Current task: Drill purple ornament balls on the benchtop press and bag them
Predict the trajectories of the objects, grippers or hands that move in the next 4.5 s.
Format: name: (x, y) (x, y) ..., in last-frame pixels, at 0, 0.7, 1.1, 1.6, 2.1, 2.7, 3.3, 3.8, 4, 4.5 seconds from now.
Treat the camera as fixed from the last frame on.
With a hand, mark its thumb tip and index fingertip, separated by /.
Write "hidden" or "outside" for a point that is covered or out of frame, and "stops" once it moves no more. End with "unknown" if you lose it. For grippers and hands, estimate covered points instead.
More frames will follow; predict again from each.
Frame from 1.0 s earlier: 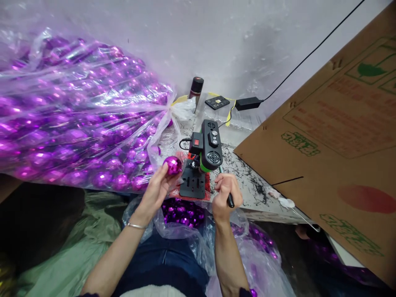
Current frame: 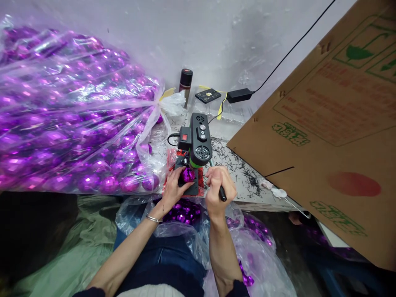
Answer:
drill press lever with black grip: (222, 193) (211, 200) (211, 201) (209, 199) (217, 197) (215, 199) (225, 192) (224, 194) (223, 195) (214, 201)
purple ornament ball: (188, 175) (188, 174) (188, 175) (188, 175) (196, 196) hidden hidden hidden hidden hidden
purple ornament ball: hidden hidden (152, 141) (152, 141) (152, 141) (158, 136) (168, 165) (184, 172) (186, 173) (189, 174)
left hand: (191, 180)/(187, 168) (192, 182)/(187, 169) (193, 182)/(187, 169) (193, 180)/(188, 168) (173, 158)/(175, 156) (163, 139)/(158, 132) (168, 161)/(167, 159) (189, 179)/(182, 166) (192, 181)/(186, 167) (194, 183)/(188, 169)
right hand: (216, 172)/(206, 184) (210, 186)/(200, 192) (210, 187)/(200, 192) (210, 186)/(200, 192) (214, 179)/(203, 190) (212, 180)/(202, 191) (220, 169)/(209, 185) (217, 173)/(206, 186) (217, 174)/(206, 186) (212, 184)/(200, 191)

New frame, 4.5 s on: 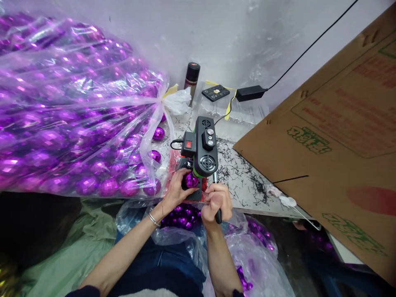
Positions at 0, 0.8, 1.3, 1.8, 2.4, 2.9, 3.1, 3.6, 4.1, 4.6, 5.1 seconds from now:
drill press lever with black grip: (218, 214) (210, 211) (223, 214) (220, 213) (235, 208) (235, 209) (234, 210) (232, 212) (230, 214) (219, 215) (215, 214)
purple ornament ball: (191, 179) (191, 179) (191, 195) hidden hidden hidden hidden hidden hidden hidden hidden
purple ornament ball: (155, 157) (155, 157) (155, 157) (158, 153) (184, 187) (183, 177) (186, 178) (192, 179) stops
left hand: (196, 186)/(190, 172) (197, 187)/(191, 172) (188, 202)/(190, 185) (164, 159)/(161, 149) (188, 194)/(182, 176) (184, 183)/(177, 170) (186, 183)/(182, 170) (192, 185)/(189, 171) (193, 186)/(190, 171) stops
right hand: (217, 194)/(203, 201) (212, 198)/(200, 201) (220, 189)/(208, 200) (218, 192)/(205, 201) (228, 180)/(213, 197) (227, 181)/(213, 197) (226, 182)/(212, 198) (224, 185)/(211, 198) (224, 186)/(210, 199) (216, 195)/(203, 201) (215, 197)/(202, 202)

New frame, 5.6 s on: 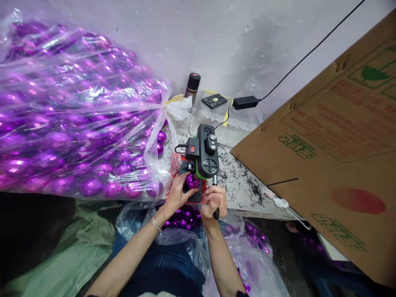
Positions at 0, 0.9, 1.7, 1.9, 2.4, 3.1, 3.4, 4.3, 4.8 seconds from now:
drill press lever with black grip: (216, 212) (221, 210) (231, 207) (229, 209) (224, 211) (215, 211) (223, 211) stops
purple ornament ball: (159, 148) (159, 148) (178, 178) (186, 179) (191, 181) (192, 180) (193, 180) hidden hidden
left hand: (195, 187)/(191, 173) (169, 167)/(176, 158) (181, 180)/(177, 168) (189, 185)/(182, 171) (194, 187)/(190, 173) (195, 187)/(191, 173) (196, 187)/(191, 173) (163, 140)/(166, 133) (166, 139)/(161, 137)
right hand: (215, 197)/(204, 202) (220, 191)/(208, 201) (226, 184)/(213, 198) (224, 186)/(212, 198) (219, 190)/(208, 200) (214, 197)/(203, 201) (221, 192)/(208, 200) stops

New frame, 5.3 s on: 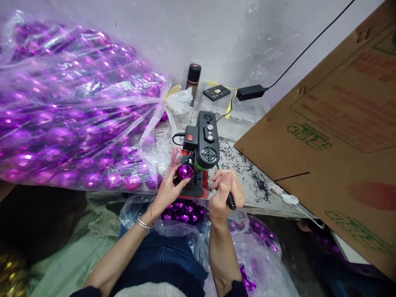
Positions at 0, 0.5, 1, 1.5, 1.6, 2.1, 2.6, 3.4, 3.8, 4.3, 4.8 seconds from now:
drill press lever with black grip: (231, 200) (228, 203) (223, 207) (216, 207) (217, 207) (216, 207) (224, 204) (219, 205) stops
purple ornament ball: (185, 172) (189, 175) (193, 176) (193, 176) (193, 176) (193, 176) (193, 176) hidden hidden hidden hidden
purple ornament ball: hidden hidden hidden hidden hidden hidden hidden hidden (154, 133) (158, 137) (181, 173)
left hand: (189, 178)/(182, 165) (191, 181)/(187, 168) (196, 184)/(191, 168) (196, 185)/(190, 169) (197, 185)/(191, 169) (197, 185)/(191, 169) (196, 184)/(193, 169) (146, 143)/(149, 142) (153, 135)/(151, 123) (164, 137)/(163, 133) (186, 178)/(179, 167)
right hand: (225, 175)/(211, 189) (223, 178)/(209, 191) (218, 184)/(206, 193) (216, 191)/(204, 196) (215, 192)/(203, 196) (214, 192)/(204, 196) (222, 182)/(209, 193) (217, 184)/(205, 195) stops

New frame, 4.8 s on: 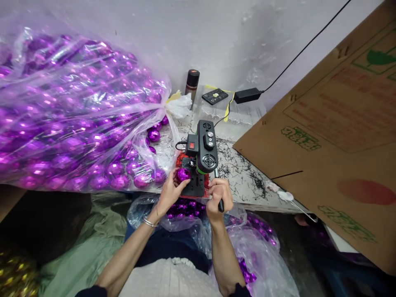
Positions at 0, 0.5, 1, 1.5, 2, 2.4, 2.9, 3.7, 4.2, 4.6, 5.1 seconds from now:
drill press lever with black grip: (221, 205) (220, 205) (221, 207) (216, 206) (210, 203) (226, 203) (219, 204) (222, 204) (225, 202) (224, 204) (217, 206)
purple ornament ball: (183, 175) (191, 179) (194, 178) (194, 179) (195, 177) (195, 189) hidden hidden hidden hidden hidden
purple ornament ball: (153, 134) (153, 134) (153, 134) (153, 134) (153, 134) (153, 134) (160, 136) (165, 153) (187, 174) (193, 177) (195, 178)
left hand: (189, 179)/(181, 169) (195, 185)/(191, 172) (199, 185)/(194, 171) (198, 185)/(194, 171) (198, 183)/(195, 170) (195, 198)/(191, 179) (158, 129)/(158, 135) (163, 150)/(166, 147) (191, 177)/(185, 168) (196, 182)/(190, 169) (199, 185)/(192, 171)
right hand: (217, 186)/(206, 195) (217, 188)/(206, 194) (216, 190)/(205, 195) (215, 193)/(204, 196) (212, 193)/(203, 196) (220, 183)/(210, 194) (218, 186)/(207, 196) (219, 185)/(209, 196) (219, 183)/(209, 194) (219, 184)/(209, 194) (216, 190)/(205, 195)

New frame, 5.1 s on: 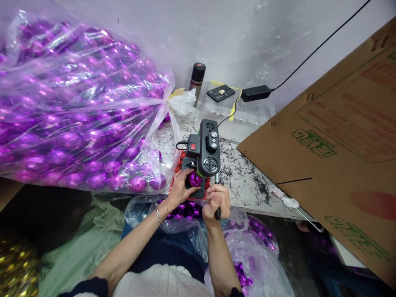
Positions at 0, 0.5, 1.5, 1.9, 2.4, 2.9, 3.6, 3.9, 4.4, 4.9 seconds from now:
drill press lever with black grip: (217, 212) (216, 212) (221, 212) (220, 212) (220, 212) (223, 212) (232, 211) (230, 212) (218, 213) (217, 213)
purple ornament ball: (195, 179) (195, 179) (191, 193) hidden hidden hidden hidden hidden hidden hidden
purple ornament ball: hidden hidden hidden hidden (154, 152) (181, 180) (191, 175) (195, 179) stops
left hand: (199, 186)/(193, 171) (199, 186)/(193, 171) (177, 177)/(182, 167) (152, 161)/(154, 154) (148, 144)/(153, 146) (177, 178)/(179, 176) (194, 183)/(189, 170) (199, 187)/(194, 171) stops
right hand: (217, 195)/(205, 199) (214, 198)/(203, 199) (219, 192)/(208, 200) (217, 193)/(206, 200) (218, 192)/(206, 200) (221, 191)/(208, 200) (226, 186)/(213, 199) (224, 187)/(212, 199) (218, 197)/(204, 200) (217, 199)/(205, 200)

